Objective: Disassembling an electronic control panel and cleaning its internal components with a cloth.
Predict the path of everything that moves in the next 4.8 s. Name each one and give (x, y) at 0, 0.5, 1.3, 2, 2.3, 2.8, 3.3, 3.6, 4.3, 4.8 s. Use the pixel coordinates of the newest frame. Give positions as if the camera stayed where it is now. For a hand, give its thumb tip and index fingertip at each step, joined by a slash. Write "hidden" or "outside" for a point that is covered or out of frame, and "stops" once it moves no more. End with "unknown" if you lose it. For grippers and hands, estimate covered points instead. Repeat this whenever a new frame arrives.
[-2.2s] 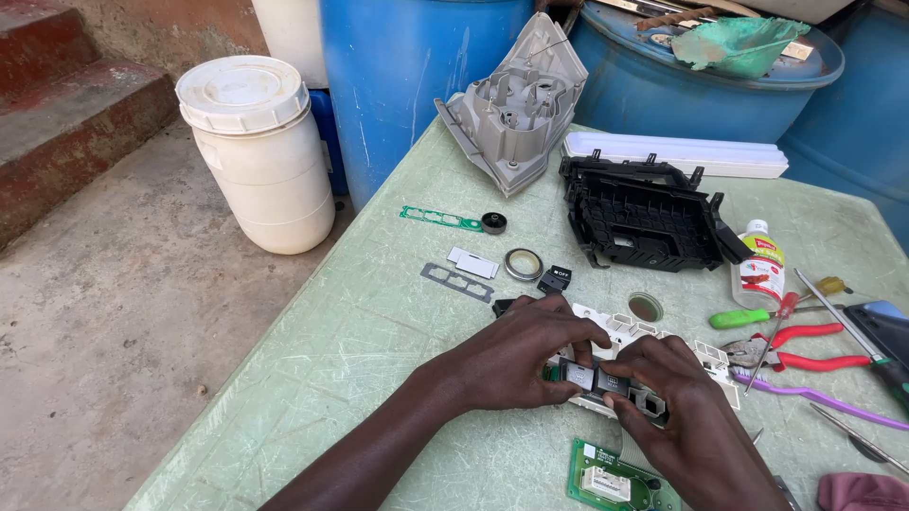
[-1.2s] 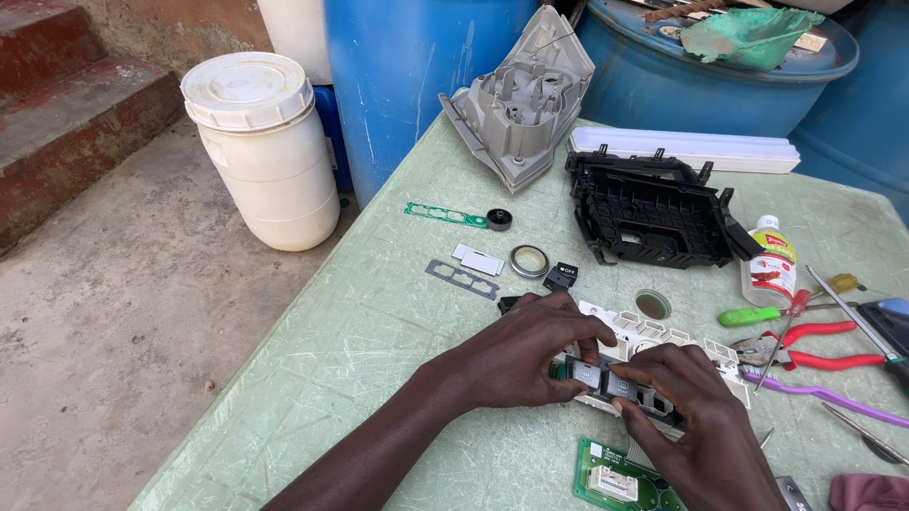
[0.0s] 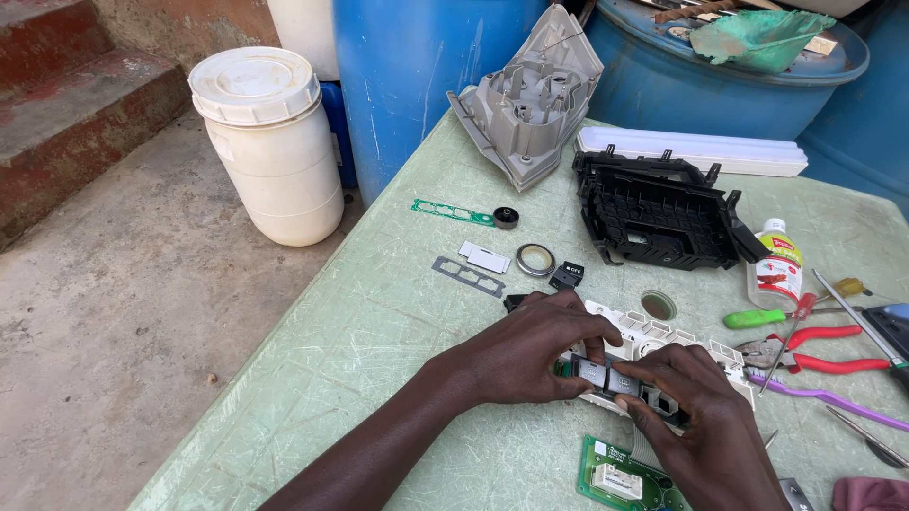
small square gray button: (623, 380) (624, 380) (624, 383) (624, 381) (622, 381) (621, 379) (624, 379) (624, 380) (695, 358) (698, 361)
right hand: (621, 401)/(609, 363) (621, 402)/(611, 366) (619, 401)/(617, 363) (622, 402)/(616, 362) (619, 400)/(614, 361) (619, 399)/(610, 358) (619, 400)/(615, 363) (622, 399)/(612, 360) (716, 372)/(697, 340) (723, 379)/(697, 337)

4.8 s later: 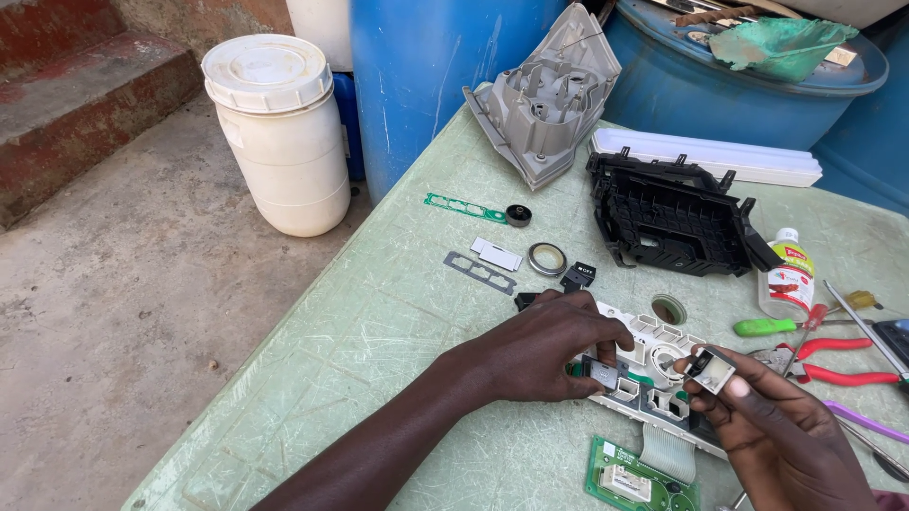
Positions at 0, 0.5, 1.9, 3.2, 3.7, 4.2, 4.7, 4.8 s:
small square gray button: (710, 370) (695, 370) (654, 374) (636, 382) stops
right hand: (736, 389)/(710, 346) (715, 391)/(700, 350) (663, 393)/(665, 355) (636, 401)/(633, 364) stops

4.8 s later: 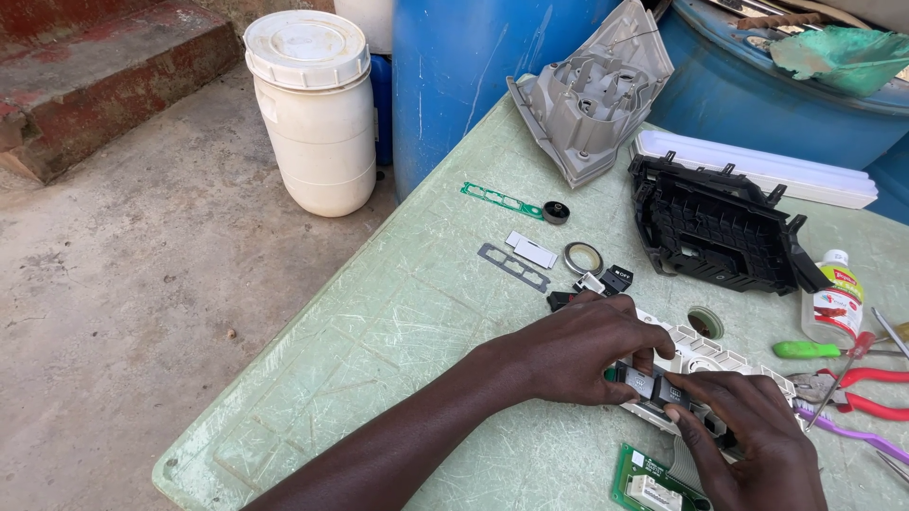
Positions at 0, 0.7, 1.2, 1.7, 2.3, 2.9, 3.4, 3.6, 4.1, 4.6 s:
white control panel assembly: (693, 382) (694, 380) (695, 381) (696, 382) (738, 400) (762, 414) (770, 414) (741, 399) stops
gray fan-speed rocker button: hidden hidden hidden hidden hidden outside (866, 472) (764, 435) (743, 421) (753, 421)
left hand: (631, 400)/(667, 361) (631, 399)/(667, 361) (630, 397)/(668, 361) (631, 399)/(670, 361) (670, 404)/(699, 393) (666, 400)/(711, 416) (718, 428)/(749, 407) (716, 437)/(746, 399) (712, 430)/(736, 400) (731, 424)/(742, 403)
right hand: (672, 414)/(670, 376) (669, 412)/(660, 381) (663, 415)/(657, 377) (680, 416)/(678, 387) (804, 411)/(790, 381) outside (841, 489)/(842, 449) (736, 440)/(732, 411) (734, 437)/(721, 411) (738, 444)/(730, 416)

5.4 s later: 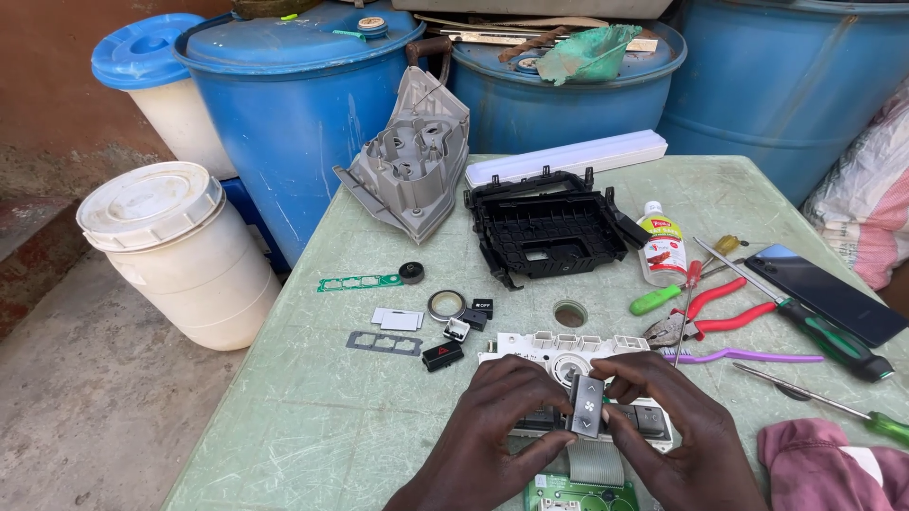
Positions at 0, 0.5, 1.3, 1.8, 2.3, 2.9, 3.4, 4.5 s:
left hand: (580, 436)/(572, 415) (573, 429)/(571, 407) (563, 417)/(567, 390) (563, 435)/(562, 400) (566, 438)/(565, 401) (566, 428)/(566, 398) (569, 427)/(567, 397) (569, 438)/(564, 403)
right hand: (603, 412)/(595, 370) (588, 424)/(592, 356) (590, 428)/(579, 391) (598, 431)/(585, 401) (597, 433)/(586, 405) (598, 437)/(588, 394) (599, 431)/(590, 403) (600, 432)/(589, 409)

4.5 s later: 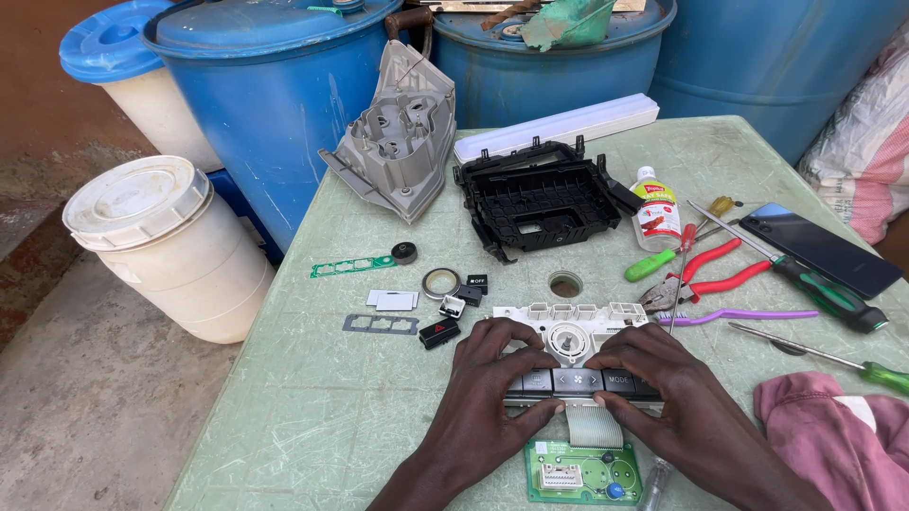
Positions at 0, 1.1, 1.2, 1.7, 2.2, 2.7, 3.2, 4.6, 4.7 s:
left hand: (564, 404)/(557, 370) (545, 404)/(547, 369) (533, 401)/(535, 373) (491, 340)/(510, 350) (486, 336)/(488, 335) (542, 402)/(542, 372) (545, 402)/(543, 373) (558, 399)/(569, 383) (554, 398)/(564, 372)
right hand: (595, 396)/(584, 375) (648, 373)/(632, 340) (661, 368)/(645, 339) (684, 354)/(659, 333) (682, 353)/(661, 332) (628, 404)/(612, 372) (627, 401)/(612, 378) (605, 401)/(585, 391) (608, 398)/(589, 387)

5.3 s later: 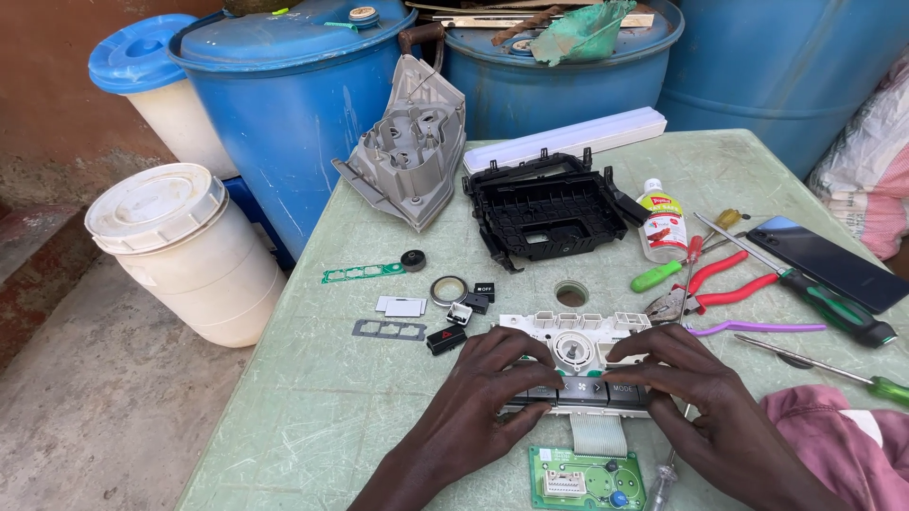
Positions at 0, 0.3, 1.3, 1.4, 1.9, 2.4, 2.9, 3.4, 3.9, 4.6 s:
left hand: (553, 406)/(563, 387) (550, 404)/(566, 388) (541, 403)/(563, 389) (541, 404)/(564, 387) (543, 404)/(562, 382) (545, 403)/(567, 387) (543, 409)/(557, 380) (530, 427)/(534, 355) (520, 439)/(507, 311) (519, 416)/(508, 304)
right hand: (646, 392)/(596, 386) (641, 394)/(597, 372) (640, 389)/(606, 391) (641, 392)/(606, 398) (645, 396)/(601, 401) (649, 389)/(606, 391) (608, 420)/(596, 378) (636, 421)/(620, 351) (661, 406)/(653, 318) (647, 414)/(656, 325)

